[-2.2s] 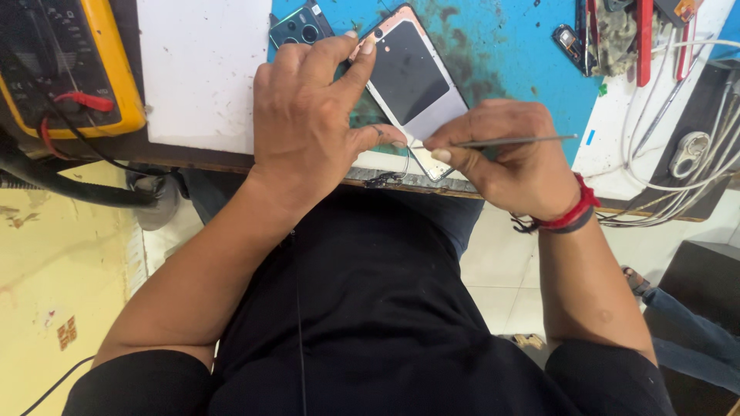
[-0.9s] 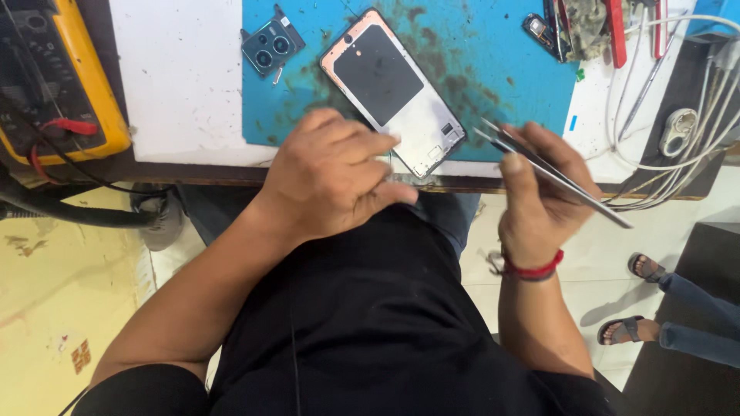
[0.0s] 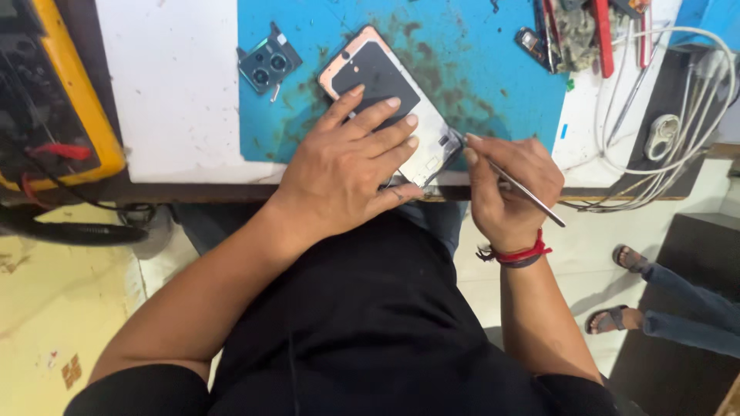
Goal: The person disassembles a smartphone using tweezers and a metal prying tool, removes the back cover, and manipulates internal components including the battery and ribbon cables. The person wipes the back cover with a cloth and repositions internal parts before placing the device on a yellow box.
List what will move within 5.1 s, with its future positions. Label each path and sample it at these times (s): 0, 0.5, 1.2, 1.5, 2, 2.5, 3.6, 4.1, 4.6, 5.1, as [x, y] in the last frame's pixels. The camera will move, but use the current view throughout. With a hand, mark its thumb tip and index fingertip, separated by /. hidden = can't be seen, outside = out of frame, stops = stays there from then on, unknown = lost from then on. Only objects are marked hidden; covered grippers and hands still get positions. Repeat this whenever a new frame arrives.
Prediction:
metal tweezers: [511, 181] [492, 133] [471, 46] [466, 53] [505, 37] [494, 45] stops
crumpled dirty cloth: [578, 37] [578, 37] [578, 37] [578, 37] [578, 37] [578, 37] [563, 39] [527, 127] [448, 137] [440, 126]
right hand: [470, 138]/[472, 129] [435, 88]/[438, 77] [403, 35]/[407, 20] [396, 42]/[401, 26] [479, 42]/[489, 77] [573, 49]/[582, 40] [579, 66]/[585, 64] [555, 101]/[558, 104] [450, 150]/[452, 137] [432, 114]/[446, 113]

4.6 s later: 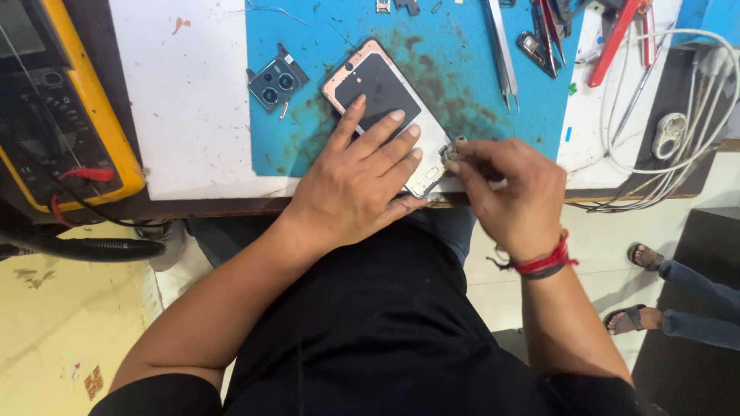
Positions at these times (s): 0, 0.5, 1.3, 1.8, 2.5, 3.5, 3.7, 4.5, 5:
smartphone frame with black patch: [388, 118] [392, 123] [393, 114] [395, 138] [342, 91] [370, 156] [370, 149] stops
crumpled dirty cloth: [456, 155] [446, 145] [399, 49] [517, 160] [517, 162] [498, 153] [453, 156] [450, 126] [470, 168]
left hand: [420, 205]/[417, 153] [420, 206]/[418, 155] [421, 205]/[416, 156] [406, 211]/[462, 135] [338, 130]/[312, 27] [432, 184]/[418, 95] [428, 182]/[421, 91] [424, 186]/[420, 90] [422, 185]/[422, 87]
right hand: [458, 164]/[460, 152] [439, 130]/[453, 129] [400, 59]/[412, 56] [520, 138]/[520, 139] [511, 148]/[515, 148] [486, 154]/[493, 148] [449, 143]/[455, 142] [439, 124]/[447, 125] [444, 135]/[456, 138]

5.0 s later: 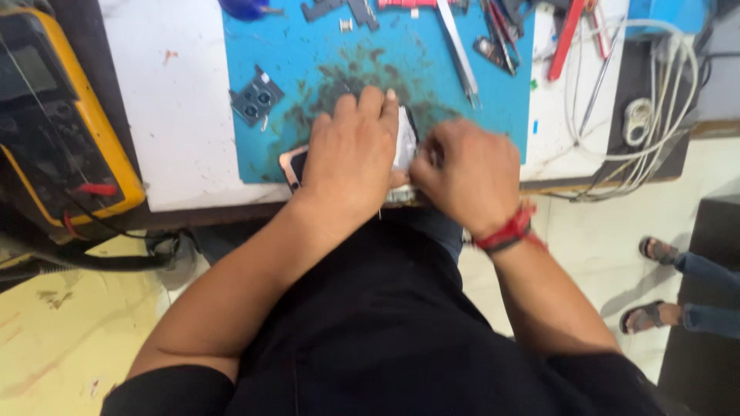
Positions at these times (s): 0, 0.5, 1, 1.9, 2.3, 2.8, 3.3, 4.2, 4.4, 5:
smartphone frame with black patch: [350, 153] [348, 153] [350, 131] [355, 130] [363, 136] [364, 82] [371, 141] [357, 146] [361, 146] [363, 142]
crumpled dirty cloth: [430, 154] [443, 168] [405, 99] [415, 112] [457, 175] [458, 175] [483, 163] [414, 161] [351, 96] [338, 78]
left hand: [403, 182]/[389, 91] [411, 177]/[390, 92] [389, 167]/[386, 129] [383, 166]/[386, 130] [403, 167]/[391, 92] [394, 126]/[329, 27] [353, 141]/[353, 112] [402, 216]/[386, 172] stops
right hand: [414, 132]/[425, 134] [453, 169]/[458, 165] [417, 116]/[412, 102] [418, 113]/[423, 109] [468, 170]/[467, 173] [473, 173]/[472, 173] [508, 167]/[506, 161] [419, 164]/[417, 158] [357, 101]/[368, 104] [344, 83]/[356, 85]

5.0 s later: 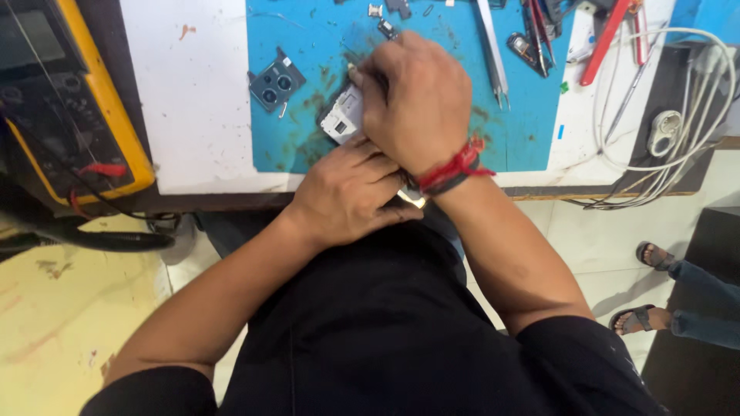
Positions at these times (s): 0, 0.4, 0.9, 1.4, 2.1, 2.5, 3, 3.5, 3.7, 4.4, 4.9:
smartphone frame with black patch: [379, 143] [380, 147] [381, 144] [378, 149] [380, 147] [353, 142] [362, 116] [356, 117] [357, 113] [365, 106] [366, 110]
crumpled dirty cloth: [358, 75] [423, 143] [448, 169] [479, 136] [530, 83] stops
red utility knife: [604, 38] [604, 38] [604, 38] [604, 38] [604, 38] [576, 53] [589, 101] [575, 118] [587, 74] [549, 101] [549, 101]
left hand: [417, 218]/[407, 178] [416, 220]/[406, 176] [414, 219]/[402, 174] [416, 219]/[404, 177] [413, 219]/[411, 175] [383, 220]/[366, 188] [334, 170]/[340, 136] [335, 159]/[322, 103] [336, 149]/[321, 93] [350, 132]/[331, 80] [351, 133]/[332, 80]
right hand: [365, 81]/[377, 84] [421, 143]/[432, 144] [440, 161]/[449, 163] [389, 115]/[399, 113] [526, 111]/[536, 114] [563, 53]/[586, 51] [560, 93]/[555, 81] [566, 100]/[540, 122] [570, 86]/[589, 74] [540, 59]/[548, 51] [585, 64]/[594, 47]

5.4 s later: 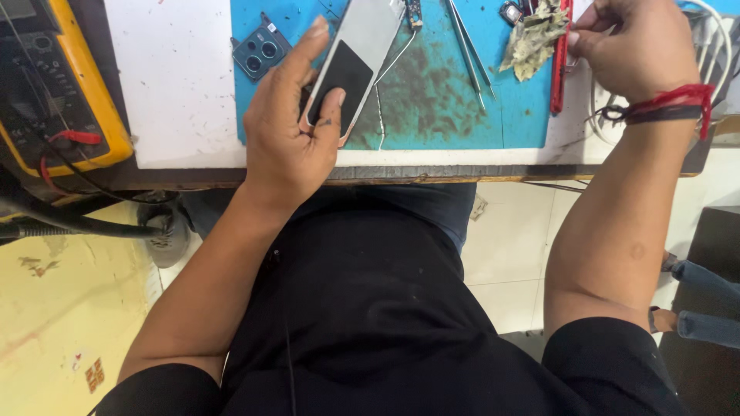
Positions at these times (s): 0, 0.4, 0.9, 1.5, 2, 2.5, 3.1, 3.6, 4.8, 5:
smartphone frame with black patch: [358, 60] [369, 72] [357, 62] [369, 72] [363, 70] [372, 69] [368, 69] [366, 67] [375, 72] [374, 74]
small metal blade: hidden hidden [602, 8] [428, 55] [436, 6] [429, 34] [418, 43] [349, 140] [424, 39] [415, 51]
left hand: [340, 95]/[318, 42] [368, 127]/[345, 60] [339, 100]/[325, 50] [340, 111]/[338, 68] [334, 106]/[332, 65] [346, 105]/[342, 66] [338, 103]/[341, 68] [334, 98]/[336, 66] [346, 103]/[346, 67] [347, 106]/[348, 68]
right hand: [572, 39]/[586, 25] [573, 38]/[582, 25] [603, 24]/[617, 12] [423, 59]/[431, 51] [440, 8]/[448, 3] [437, 44]/[445, 37] [425, 51]/[427, 48] [366, 148]/[357, 140] [434, 36]/[436, 36] [422, 47]/[427, 51]

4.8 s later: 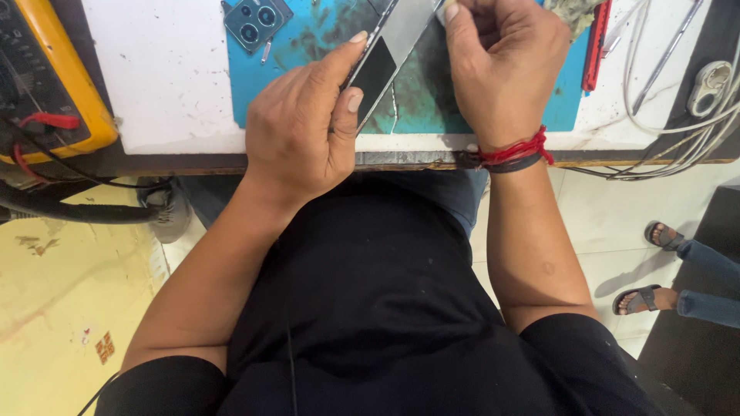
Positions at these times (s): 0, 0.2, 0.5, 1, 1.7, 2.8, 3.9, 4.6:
small metal blade: [444, 12] [434, 26] [426, 41] [410, 70] [432, 28] [472, 9] [447, 17] [377, 128]
right hand: [456, 8]/[458, 8] [442, 21]/[447, 25] [431, 36]/[438, 38] [415, 68]/[421, 66] [448, 44]/[447, 36] [474, 18]/[482, 12] [463, 15]/[463, 7] [387, 127]/[387, 116]

